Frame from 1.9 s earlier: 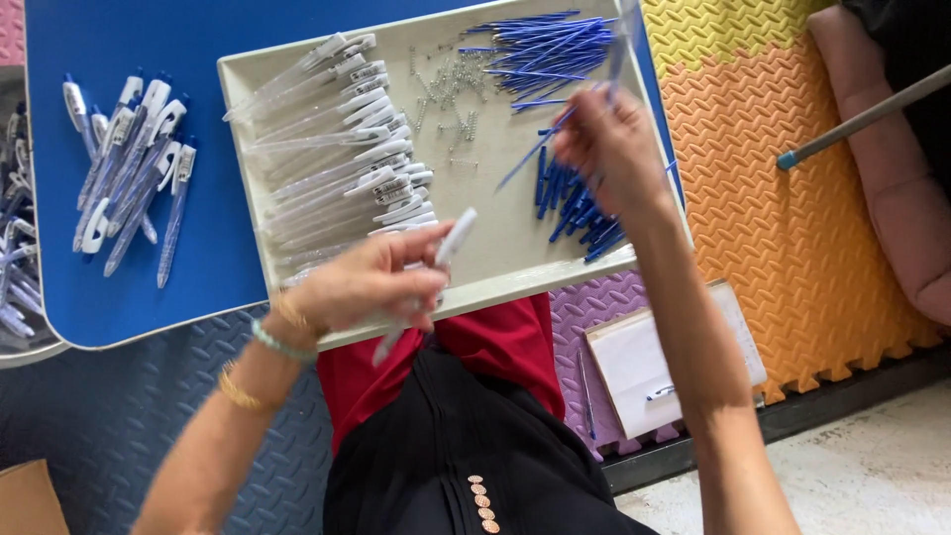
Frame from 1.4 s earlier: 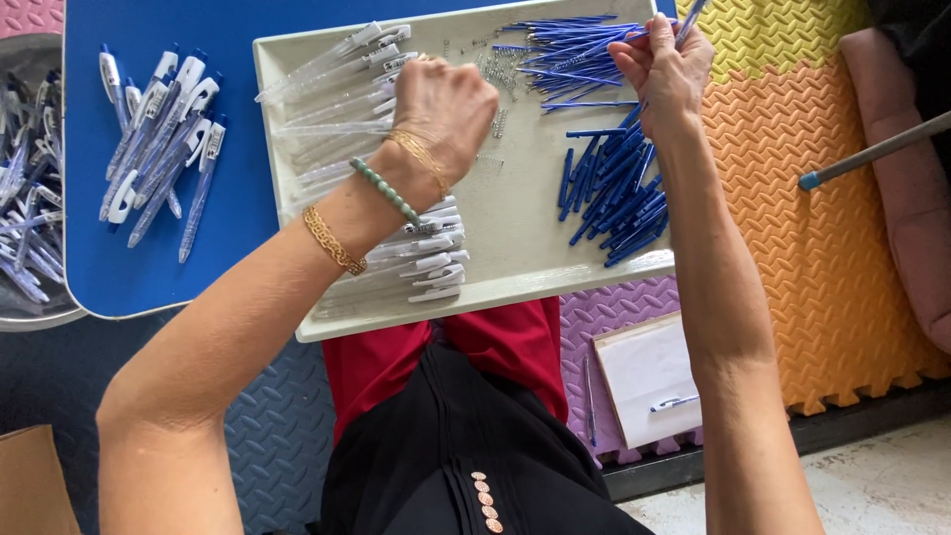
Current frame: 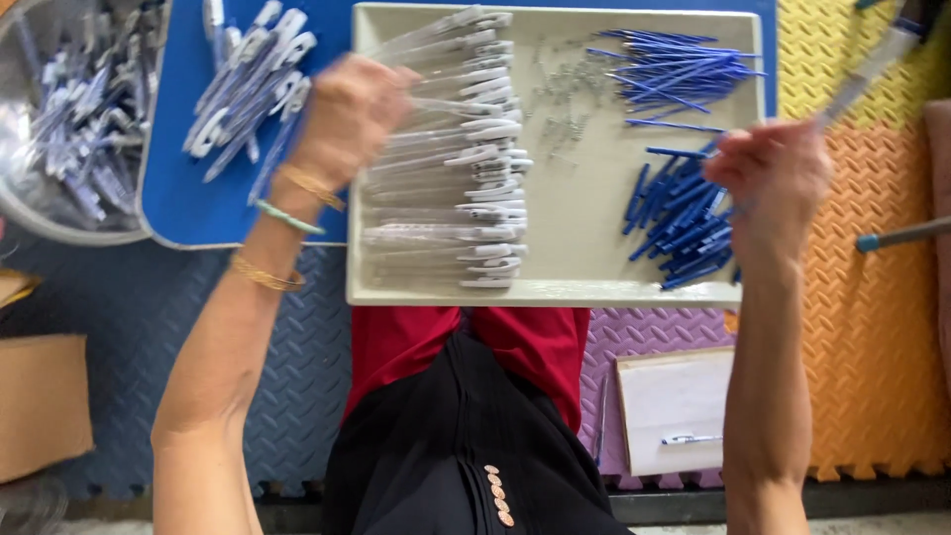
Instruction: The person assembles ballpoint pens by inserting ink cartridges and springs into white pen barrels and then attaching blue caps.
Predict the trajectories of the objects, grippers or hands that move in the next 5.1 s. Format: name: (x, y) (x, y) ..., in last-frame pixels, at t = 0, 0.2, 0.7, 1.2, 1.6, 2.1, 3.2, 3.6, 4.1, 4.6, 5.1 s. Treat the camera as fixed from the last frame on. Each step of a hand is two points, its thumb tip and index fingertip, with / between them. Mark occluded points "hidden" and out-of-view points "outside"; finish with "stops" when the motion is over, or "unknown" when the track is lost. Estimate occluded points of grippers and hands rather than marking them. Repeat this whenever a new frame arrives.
blue and white ballpoint pen: (840, 101) (813, 157) (680, 208) (593, 202) (593, 205) (557, 290) (699, 69) (763, 75) (612, 120) (724, 82) (772, 68)
clear ballpoint pen with white clip: (279, 141) (283, 130) (327, 154) (455, 221) (464, 231) (470, 232) (458, 275) (463, 251) (535, 145) (426, 123) (382, 147)
left hand: (403, 99)/(413, 83) (285, 125)/(276, 94) (327, 149)/(336, 130) (456, 222)/(478, 189) (469, 237)/(486, 189) (475, 232)/(489, 190) (468, 270)/(501, 209) (478, 240)/(507, 184) (550, 146)/(529, 150) (425, 136)/(440, 111) (346, 125)/(351, 91)
right hand: (809, 120)/(754, 133) (825, 146)/(754, 167) (610, 192)/(605, 200) (506, 200)/(516, 193) (498, 203)/(511, 196) (480, 228)/(490, 241) (664, 63)/(661, 81) (724, 93)/(721, 101) (596, 113)/(560, 118) (679, 92)/(683, 93) (747, 71)/(744, 77)

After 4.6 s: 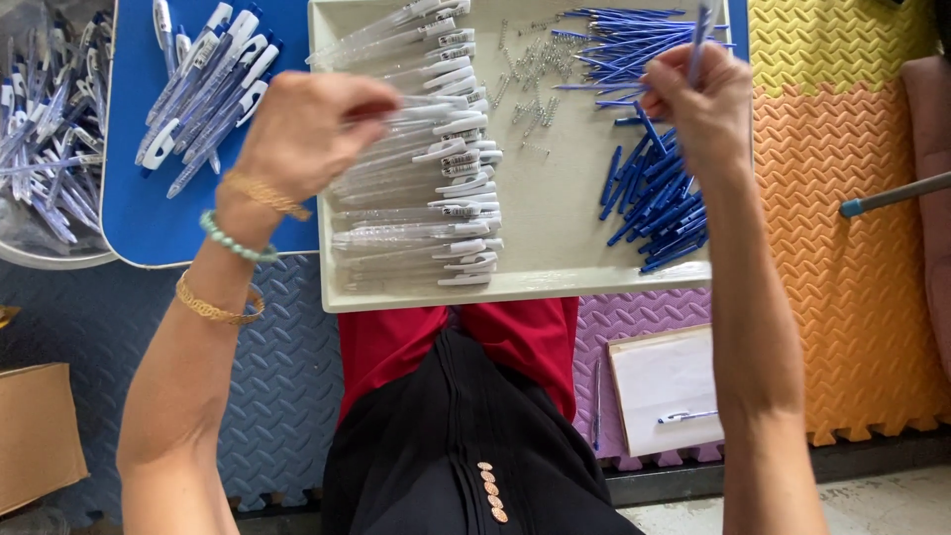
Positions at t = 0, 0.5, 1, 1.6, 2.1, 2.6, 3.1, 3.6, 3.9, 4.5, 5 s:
blue and white ballpoint pen: (697, 52) (747, 34) (643, 65) (653, 65) (650, 240) (641, 249) (447, 117) (455, 93) (608, 180) (634, 307) (629, 310)
clear ballpoint pen with white clip: (389, 116) (349, 144) (349, 144) (349, 144) (349, 144) (349, 144) (371, 135) (382, 118) (391, 126) hidden hidden
clear ballpoint pen with white clip: (218, 138) (218, 138) (218, 138) (218, 138) (218, 138) (253, 158) (251, 163) (251, 163) (253, 155) (326, 279) (469, 317)
left hand: (390, 129)/(403, 102) (309, 123)/(310, 87) (506, 109)/(514, 77) (534, 110)/(521, 94) (241, 133)/(221, 115) (246, 144)/(234, 129) (313, 147)/(323, 138) (356, 124)/(354, 106) (275, 161)/(253, 133) (331, 285)/(329, 244) (476, 320)/(485, 276)
right hand: (652, 65)/(656, 67) (721, 39)/(719, 45) (643, 77)/(648, 72) (649, 77)/(659, 70) (590, 235)/(573, 239) (573, 256)/(557, 278) (446, 133)/(451, 101) (448, 112)/(459, 93) (564, 178)/(535, 183) (557, 305)/(558, 307) (520, 304)/(540, 295)

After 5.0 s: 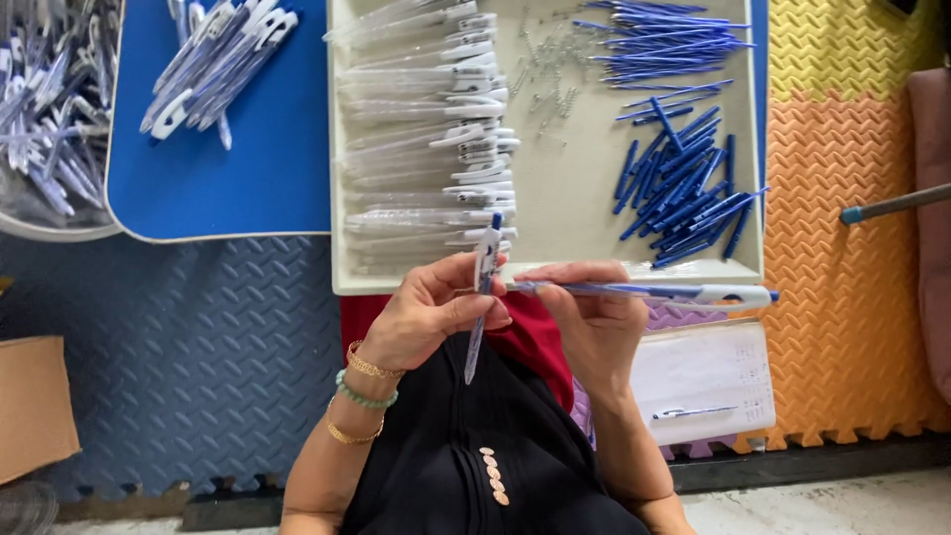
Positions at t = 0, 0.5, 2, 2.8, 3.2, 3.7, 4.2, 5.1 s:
blue and white ballpoint pen: (646, 293) (610, 292) (542, 238) (650, 254) (597, 286) (588, 322) (596, 205) (650, 104)
clear ballpoint pen with white clip: (483, 297) (481, 297) (475, 287) (463, 287) (469, 290) (471, 289) (479, 308) (501, 343)
left hand: (489, 301)/(499, 258) (494, 309)/(498, 263) (472, 309)/(488, 264) (475, 288)/(491, 252) (485, 295)/(497, 248) (488, 294)/(488, 246) (499, 319)/(508, 253) (517, 342)/(548, 265)
right hand: (537, 285)/(556, 277) (507, 280)/(526, 275) (503, 246)/(499, 245) (593, 230)/(552, 285) (494, 274)/(510, 267) (487, 277)/(504, 283) (519, 218)/(498, 224) (626, 141)/(599, 119)

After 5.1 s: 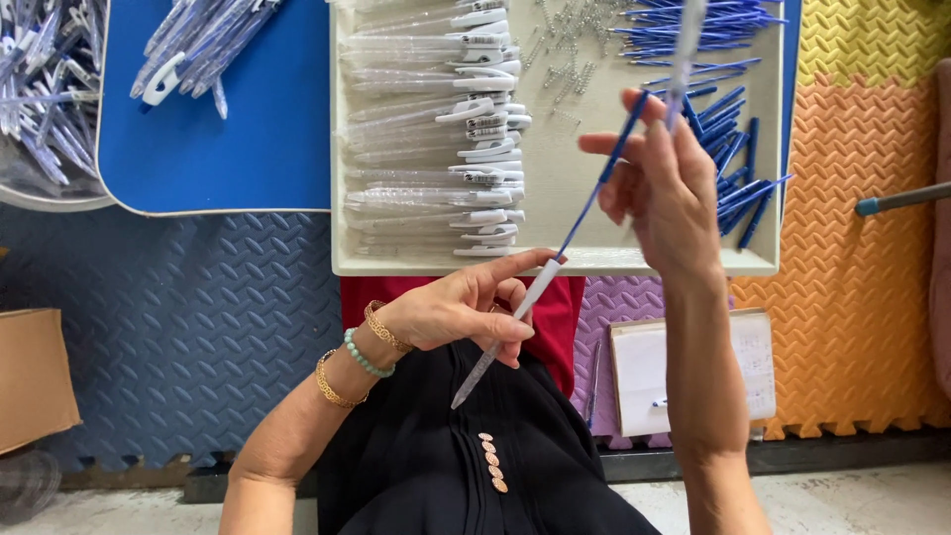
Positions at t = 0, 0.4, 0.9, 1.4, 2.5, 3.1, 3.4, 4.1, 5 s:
blue and white ballpoint pen: (679, 82) (810, 98) (703, 81) (785, 6) outside (603, 161) (543, 157) (568, 185) (619, 188)
clear ballpoint pen with white clip: (507, 331) (501, 331) (508, 301) (510, 158) (512, 56) (419, 132) hidden hidden hidden
clear ballpoint pen with white clip: hidden hidden hidden hidden (233, 29) (233, 29) (233, 29) (254, 31) (456, 180)
dark blue pen plunger: (623, 137) (746, 152) hidden hidden hidden hidden hidden hidden hidden
thin blue ink refill: (576, 226) (582, 218) (598, 185) (711, 17) hidden hidden hidden hidden hidden
left hand: (524, 331)/(558, 251) (521, 327)/(558, 252) (533, 298)/(563, 222) (541, 158)/(563, 94) (551, 82)/(531, 73) (456, 146)/(470, 102) (405, 122)/(413, 82) (266, 49)/(262, 36) (450, 169)/(481, 140)
right hand: (650, 122)/(622, 97) (776, 105)/(762, 111) (677, 129)/(648, 116) outside outside (540, 128)/(554, 104) (483, 127)/(491, 112) (530, 145)/(524, 112) (518, 174)/(523, 155)

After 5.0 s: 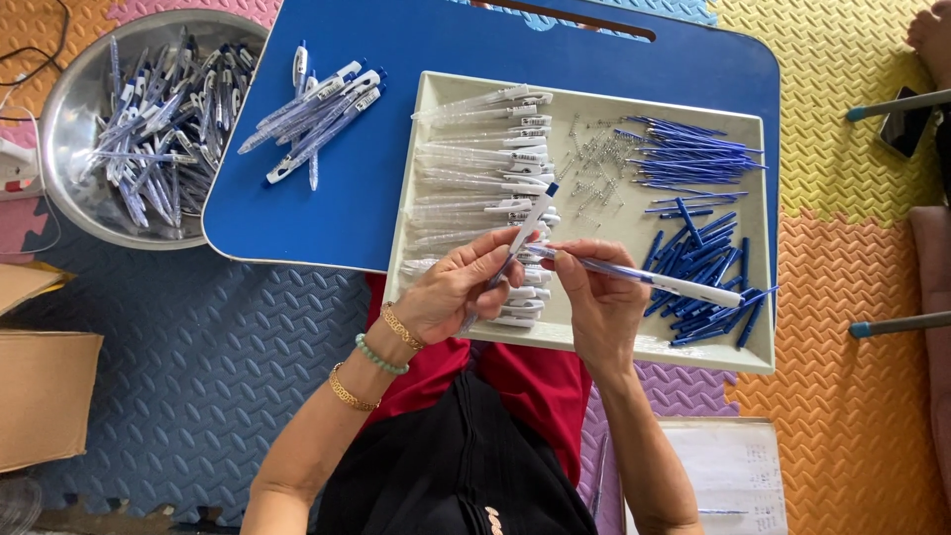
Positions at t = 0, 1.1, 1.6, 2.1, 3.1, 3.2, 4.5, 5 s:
blue and white ballpoint pen: (639, 276) (591, 353) (629, 201) (753, 140) (613, 228) (609, 229) (748, 186) (733, 171)
clear ballpoint pen with white clip: (508, 257) (524, 270) (517, 282) (505, 313) (514, 234) (513, 215) (535, 198) (525, 176)
dark blue pen plunger: hidden hidden (561, 242) (652, 188) hidden hidden hidden hidden
thin blue ink refill: hidden hidden hidden hidden hidden hidden (628, 213) (695, 193)
left hand: (503, 248)/(528, 230) (518, 267)/(533, 238) (526, 275)/(544, 251) (518, 291)/(542, 254) (535, 231)/(536, 236) (528, 233)/(529, 238) (556, 216)/(541, 211) (544, 188)/(552, 172)
right hand: (559, 257)/(564, 244) (539, 285)/(541, 287) (571, 226)/(556, 227) (716, 150)/(694, 163) (575, 214)/(542, 212) (570, 219)/(543, 214) (672, 211)/(668, 210) (731, 188)/(731, 175)

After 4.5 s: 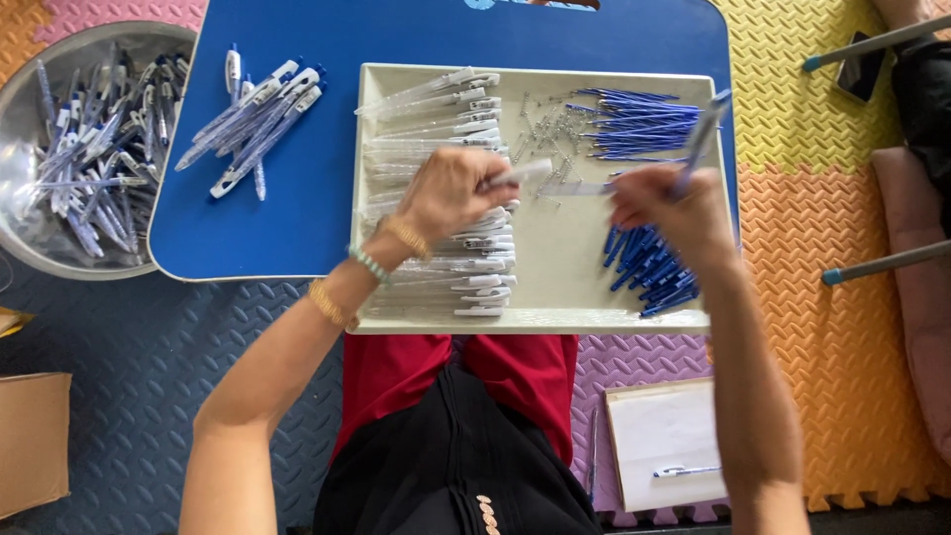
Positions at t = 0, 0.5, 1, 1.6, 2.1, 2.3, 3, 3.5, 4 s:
blue and white ballpoint pen: (695, 149) (686, 134) (660, 210) (666, 227) (715, 261) (692, 270) (588, 230) (587, 230) (559, 316)
clear ballpoint pen with white clip: (487, 184) (475, 163) (435, 188) hidden hidden hidden hidden hidden hidden
clear ballpoint pen with white clip: (275, 126) (275, 126) (275, 126) (283, 134) (288, 140) (300, 121) (453, 232) (465, 246) (467, 247)
thin blue ink refill: (582, 189) (652, 161) hidden hidden hidden hidden hidden hidden hidden
left hand: (512, 199)/(496, 196) (498, 172)/(504, 155) (461, 218)/(459, 187) (292, 151)/(287, 124) (284, 144)/(280, 138) (301, 154)/(308, 144) (452, 236)/(470, 207) (472, 255)/(481, 210) (475, 253)/(480, 214)
right hand: (624, 183)/(621, 182) (686, 152)/(685, 139) (660, 216)/(656, 206) (643, 231)/(637, 222) (679, 241)/(628, 263) (632, 240)/(605, 273) (501, 220)/(506, 211) (489, 231)/(495, 222) (481, 252)/(489, 256)

